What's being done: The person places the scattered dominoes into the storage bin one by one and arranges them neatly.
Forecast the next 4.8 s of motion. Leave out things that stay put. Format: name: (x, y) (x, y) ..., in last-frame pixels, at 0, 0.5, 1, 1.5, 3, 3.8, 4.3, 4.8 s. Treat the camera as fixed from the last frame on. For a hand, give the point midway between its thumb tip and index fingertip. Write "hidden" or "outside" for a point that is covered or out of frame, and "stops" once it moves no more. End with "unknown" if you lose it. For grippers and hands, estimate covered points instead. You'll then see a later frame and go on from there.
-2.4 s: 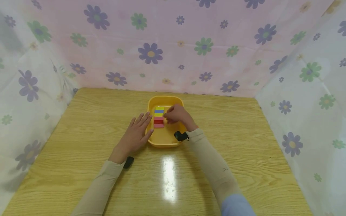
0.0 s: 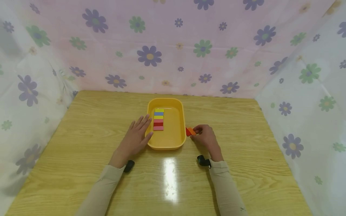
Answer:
orange domino: (192, 131) (193, 132) (195, 134) (196, 132) (190, 126) (189, 124) (180, 119) (166, 117)
right hand: (189, 134) (189, 135) (193, 136) (194, 134) (191, 125) (191, 122) (182, 118) (167, 116)

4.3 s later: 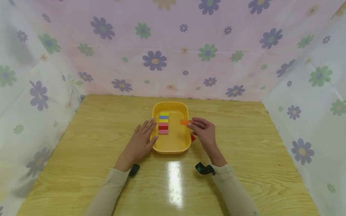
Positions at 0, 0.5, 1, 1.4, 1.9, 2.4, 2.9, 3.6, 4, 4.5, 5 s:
orange domino: (185, 122) (171, 121) (163, 126) (164, 136) stops
right hand: (186, 121) (172, 120) (162, 123) (164, 134) (164, 135) (164, 134) (163, 125) (190, 116) (192, 133) (188, 138) (189, 137)

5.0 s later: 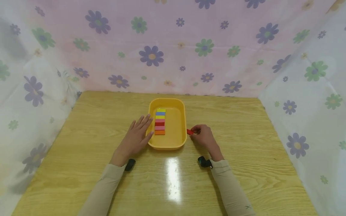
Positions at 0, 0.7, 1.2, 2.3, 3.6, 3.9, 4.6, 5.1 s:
red domino: (190, 132) (192, 131) (191, 128) (178, 130) (160, 126) (160, 126) (159, 132) (159, 140)
right hand: (187, 134) (190, 133) (191, 129) (180, 129) (163, 125) (162, 124) (160, 128) (159, 135)

